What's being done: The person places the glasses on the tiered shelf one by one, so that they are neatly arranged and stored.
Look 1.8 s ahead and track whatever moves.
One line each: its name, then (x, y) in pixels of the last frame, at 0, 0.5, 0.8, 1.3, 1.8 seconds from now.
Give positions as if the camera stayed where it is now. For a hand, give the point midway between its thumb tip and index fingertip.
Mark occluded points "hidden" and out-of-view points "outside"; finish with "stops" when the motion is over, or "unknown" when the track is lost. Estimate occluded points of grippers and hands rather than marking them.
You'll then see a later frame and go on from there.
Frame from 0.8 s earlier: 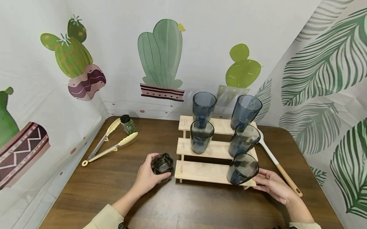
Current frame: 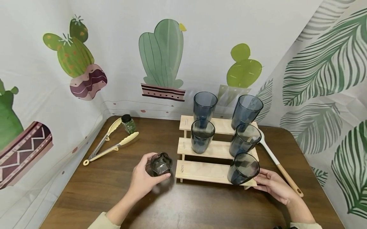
small dark faceted glass: (160, 165) (175, 166) (188, 167) (198, 167) (199, 165)
left hand: (164, 166) (180, 168) (193, 168) (202, 169) (202, 168)

